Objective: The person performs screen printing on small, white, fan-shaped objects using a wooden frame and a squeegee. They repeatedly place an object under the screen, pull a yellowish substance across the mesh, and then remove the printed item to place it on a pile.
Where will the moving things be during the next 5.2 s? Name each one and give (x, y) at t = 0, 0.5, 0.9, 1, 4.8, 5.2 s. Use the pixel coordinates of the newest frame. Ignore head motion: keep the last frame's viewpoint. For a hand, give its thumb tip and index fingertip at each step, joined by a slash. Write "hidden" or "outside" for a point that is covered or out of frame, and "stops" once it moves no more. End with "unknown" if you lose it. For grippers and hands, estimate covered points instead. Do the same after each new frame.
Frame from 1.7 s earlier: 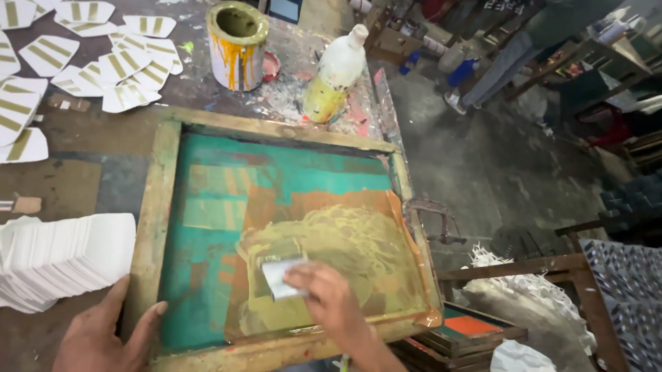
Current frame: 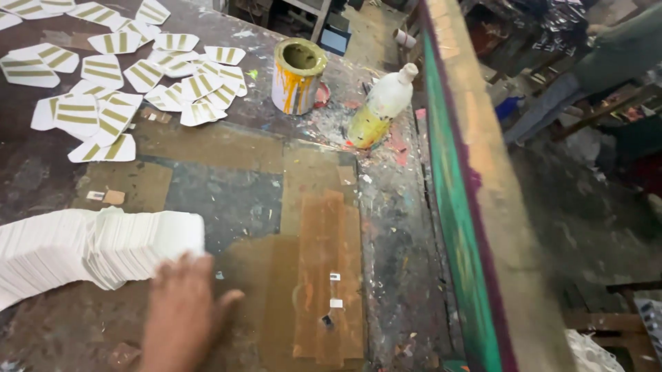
white fan-shaped piece: (181, 236) (316, 259) (330, 277) (330, 277) hidden hidden
white fan-shaped piece: hidden (184, 234) (184, 234) (184, 234) (206, 245) (245, 244)
left hand: (232, 287)/(195, 257) (336, 327)/(327, 272) (342, 365)/(334, 294) (315, 333)/(303, 263) (238, 288)/(222, 251) (252, 282)/(251, 268)

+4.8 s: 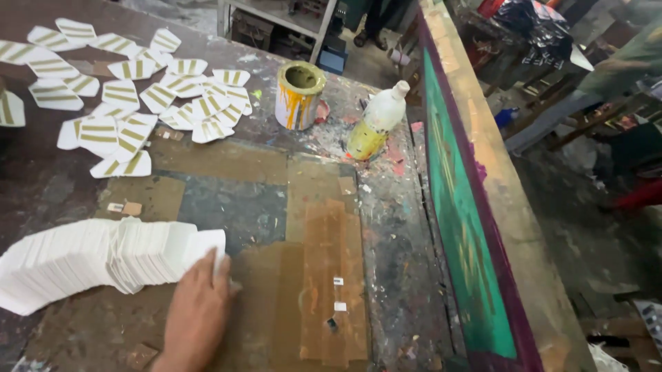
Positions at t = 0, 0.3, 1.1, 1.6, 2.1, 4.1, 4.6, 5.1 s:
wooden screen printing frame with green mesh: hidden hidden hidden (331, 244) (322, 259) hidden hidden (416, 235)
small squeegee: hidden hidden hidden (422, 316) (340, 313) hidden hidden (484, 327)
white fan-shaped piece: (208, 251) (245, 250) (324, 279) hidden hidden (221, 198) (221, 198) hidden
white fan-shaped piece: hidden (199, 241) (199, 241) (199, 241) (199, 241) (205, 249) (298, 263) (334, 284)
left hand: (238, 292)/(223, 257) (252, 287)/(251, 274) (349, 366)/(338, 301) (199, 288)/(202, 266) (202, 304)/(189, 279) (210, 233)/(206, 231) (329, 327)/(310, 274) (308, 325)/(300, 268)

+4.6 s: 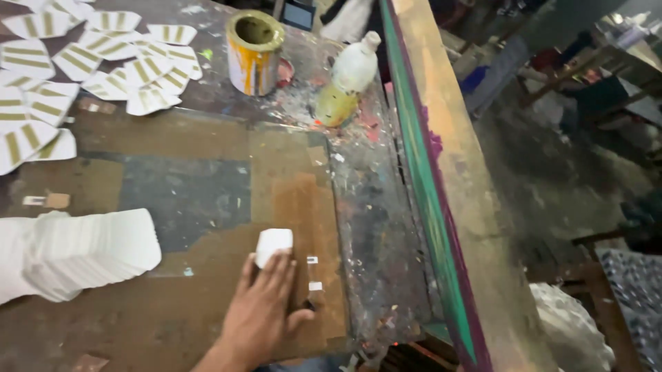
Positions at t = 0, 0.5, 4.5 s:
white fan-shaped piece: (274, 247) (313, 272) hidden
left hand: (310, 311)/(287, 258) (286, 318)/(275, 256) (316, 328)/(295, 258)

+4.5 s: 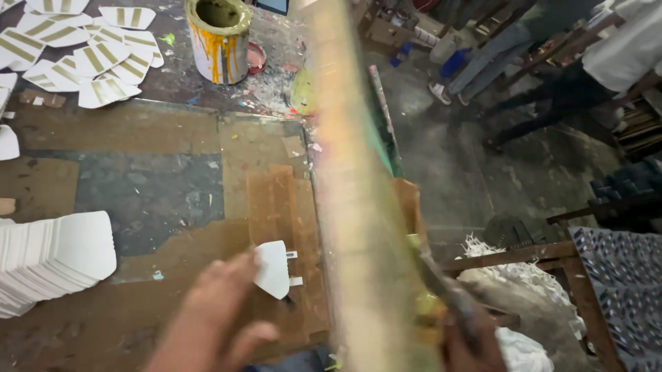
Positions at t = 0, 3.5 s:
wooden screen printing frame with green mesh: (367, 196) (341, 197)
small squeegee: (442, 286) (416, 287)
left hand: (272, 336)/(249, 262) (236, 312)/(226, 245)
right hand: (440, 357)/(442, 333) (426, 366)/(426, 344)

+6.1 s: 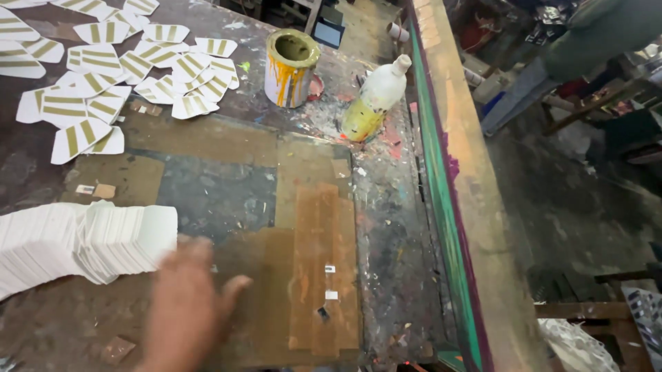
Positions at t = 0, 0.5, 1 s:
white fan-shaped piece: (186, 244) (291, 263) (312, 276)
left hand: (251, 290)/(212, 249) (325, 337)/(304, 279) outside/(321, 303)

